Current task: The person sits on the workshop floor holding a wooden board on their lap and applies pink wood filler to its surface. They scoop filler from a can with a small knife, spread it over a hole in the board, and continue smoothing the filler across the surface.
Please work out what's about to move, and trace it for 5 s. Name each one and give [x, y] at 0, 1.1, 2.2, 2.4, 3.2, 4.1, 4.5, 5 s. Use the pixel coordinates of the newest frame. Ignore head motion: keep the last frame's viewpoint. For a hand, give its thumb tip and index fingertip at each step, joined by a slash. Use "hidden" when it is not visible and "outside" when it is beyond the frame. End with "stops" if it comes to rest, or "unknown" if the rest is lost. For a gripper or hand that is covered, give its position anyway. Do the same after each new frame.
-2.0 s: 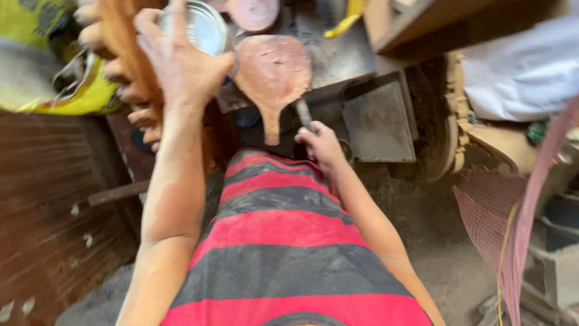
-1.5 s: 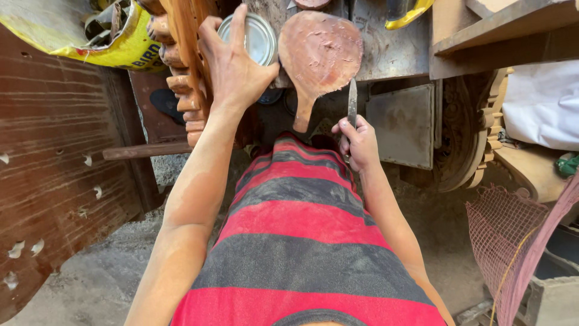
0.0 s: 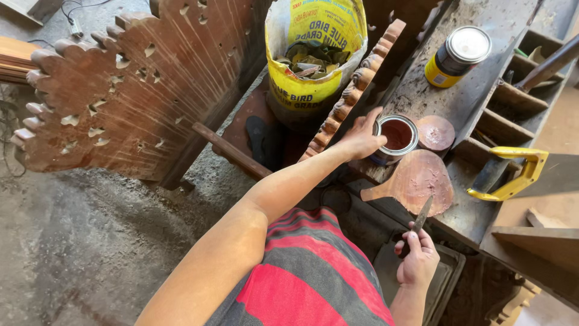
small knife: [420, 220] [428, 180] [399, 180] [401, 181] [448, 185] [437, 211] stops
blue can of wood filler: [394, 139] [406, 161] [405, 167] [407, 167] [404, 158] [405, 157] [405, 157] [411, 159]
round metal can lid: [376, 132] [387, 159] [385, 165] [384, 164] [383, 155] [383, 153] [385, 152] [388, 156]
left hand: [388, 139]/[382, 105] [386, 186]/[407, 143] [382, 191]/[412, 150] [382, 190]/[410, 149] [389, 182]/[406, 135] [391, 178]/[404, 132] [390, 179]/[406, 133] [391, 183]/[412, 136]
right hand: [412, 233]/[412, 225] [442, 196]/[443, 200] [401, 184]/[412, 181] [407, 184]/[415, 182] [458, 201]/[460, 201] [436, 236]/[443, 219] [437, 243]/[443, 223] [442, 241]/[443, 224]

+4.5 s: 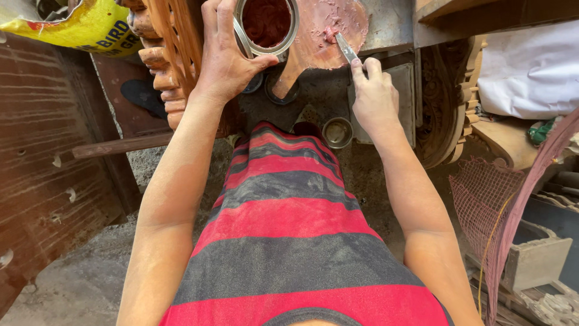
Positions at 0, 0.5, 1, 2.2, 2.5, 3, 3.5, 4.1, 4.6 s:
small knife: [347, 52] [346, 54] [345, 54] hidden hidden hidden [284, 63] [303, 46] [378, 40]
blue can of wood filler: [266, 24] [272, 23] [271, 25] [278, 33] [279, 37] [279, 42] [275, 37] [261, 26] [265, 33]
round metal can lid: [242, 39] [248, 41] [247, 43] [253, 53] [254, 56] [253, 58] [250, 55] [237, 43] [241, 44]
left hand: [275, 61]/outside [278, 65]/outside [276, 66]/outside [278, 80]/[261, 12] [277, 82]/[263, 17] [277, 83]/[262, 19] [276, 81]/[258, 14] [271, 67]/outside [273, 62]/[236, 0]
right hand: [362, 84]/[356, 59] [363, 80]/[355, 63] [358, 86]/[351, 63] [302, 58]/[297, 55] [305, 64]/[300, 62] [297, 67]/[296, 64] [300, 71]/[298, 49] [321, 62]/[319, 57] [390, 59]/[389, 50]

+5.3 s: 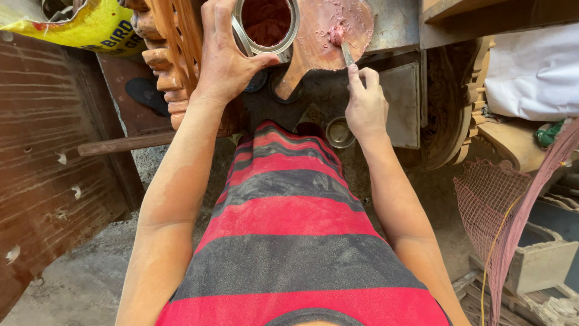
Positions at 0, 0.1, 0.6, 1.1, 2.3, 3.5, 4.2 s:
small knife: [348, 56] [351, 60] [350, 62] [361, 57] [297, 60] [356, 57] [351, 67]
blue can of wood filler: [266, 24] [265, 26] [265, 28] [275, 28] [289, 32] [273, 24] [254, 10]
round metal can lid: [241, 37] [240, 40] [240, 42] [252, 51] [265, 53] [249, 45] [232, 28]
left hand: [275, 59]/outside [274, 60]/[237, 0] [274, 63]/[238, 4] [280, 75]/[253, 4] [287, 80]/[272, 11] [283, 67]/[243, 0] [266, 48]/outside
right hand: [356, 86]/[353, 64] [357, 92]/[354, 67] [356, 92]/[357, 68] [381, 85]/[372, 65] [314, 65]/[314, 58] [362, 84]/[364, 62] [357, 100]/[357, 72]

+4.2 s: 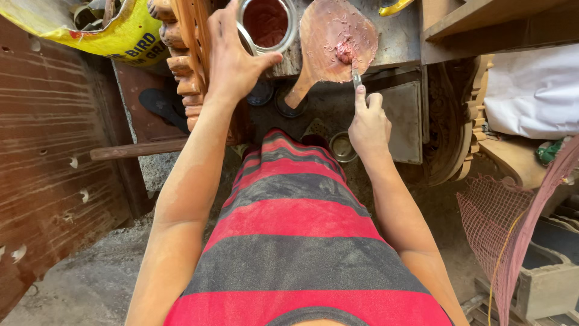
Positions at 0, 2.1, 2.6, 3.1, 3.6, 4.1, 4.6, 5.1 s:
small knife: [356, 80] [363, 121] [363, 110] [338, 109] [334, 108] [337, 111] [350, 101] [347, 102]
blue can of wood filler: [267, 24] outside hidden hidden hidden hidden hidden hidden
round metal can lid: [245, 40] outside hidden hidden hidden hidden hidden hidden
paddle-shaped wooden board: [337, 43] [337, 43] [337, 43] [337, 43] [337, 43] [337, 43] [349, 56] [361, 53]
yellow and black can: hidden outside outside [258, 33] [267, 24] stops
left hand: [277, 59]/outside outside unknown
right hand: [362, 111]/[362, 84] [355, 142]/[365, 125] [362, 135]/[363, 119] [343, 128]/[342, 118] [341, 130]/[339, 118] [343, 132]/[341, 121] [348, 127]/[354, 109] [341, 135]/[352, 111]

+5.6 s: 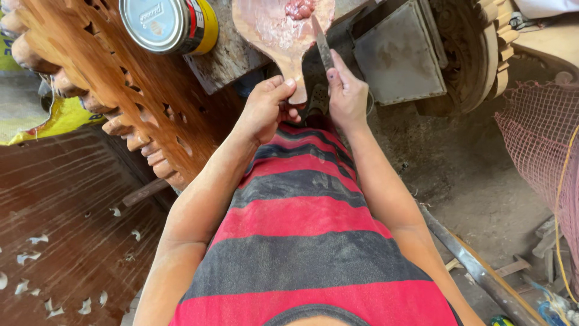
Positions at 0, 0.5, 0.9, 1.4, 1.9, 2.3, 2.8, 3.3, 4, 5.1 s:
small knife: [323, 47] [328, 81] [311, 56] [303, 54] [322, 84] [303, 56] [287, 65] [317, 87] [314, 90] [320, 69]
paddle-shaped wooden board: [283, 18] [282, 22] [281, 26] [280, 23] [277, 18] [277, 20] [276, 22] [275, 22] [273, 26] [279, 28]
left hand: [292, 82]/[299, 90] [292, 84]/[299, 88] [286, 71]/[298, 83] [287, 69]/[298, 80] [279, 63]/[290, 75] [280, 67]/[292, 77] [266, 72]/[279, 77] [262, 73]/[275, 81] [256, 77]/[270, 82] [268, 81]/[277, 88]
right hand: [331, 68]/[333, 51] [337, 99]/[337, 83] [325, 89]/[324, 66] [321, 90]/[312, 65] [337, 106]/[331, 85] [320, 84]/[317, 62] [310, 92]/[295, 69] [336, 106]/[327, 89] [326, 101]/[321, 89] [336, 88]/[333, 71]

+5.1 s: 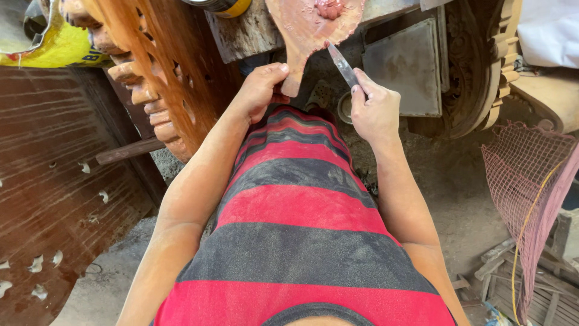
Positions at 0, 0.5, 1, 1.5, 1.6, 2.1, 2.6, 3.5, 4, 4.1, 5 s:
small knife: [344, 67] [322, 86] [349, 61] [347, 57] [363, 39] [353, 39] [361, 33] [338, 39] [343, 47] [339, 36] [327, 70]
paddle-shaped wooden board: [315, 14] [312, 14] [310, 15] [313, 15] [313, 19] [315, 10] [317, 12] [322, 2] [315, 5] [315, 3] [309, 5]
left hand: [285, 67]/[292, 76] [279, 64]/[288, 72] [279, 64]/[287, 74] [286, 70]/[290, 83] [289, 73]/[290, 85] [289, 72]/[289, 86] [291, 71]/[291, 85] [307, 53]/[311, 65] [302, 51]/[306, 65] [302, 52]/[306, 66] [285, 53]/[291, 67]
right hand: [355, 90]/[356, 72] [341, 98]/[336, 80] [358, 84]/[359, 65] [359, 77]/[360, 56] [375, 59]/[376, 37] [369, 55]/[367, 35] [375, 49]/[374, 29] [345, 83]/[341, 53] [347, 75]/[354, 54] [342, 64]/[350, 46] [337, 97]/[335, 74]

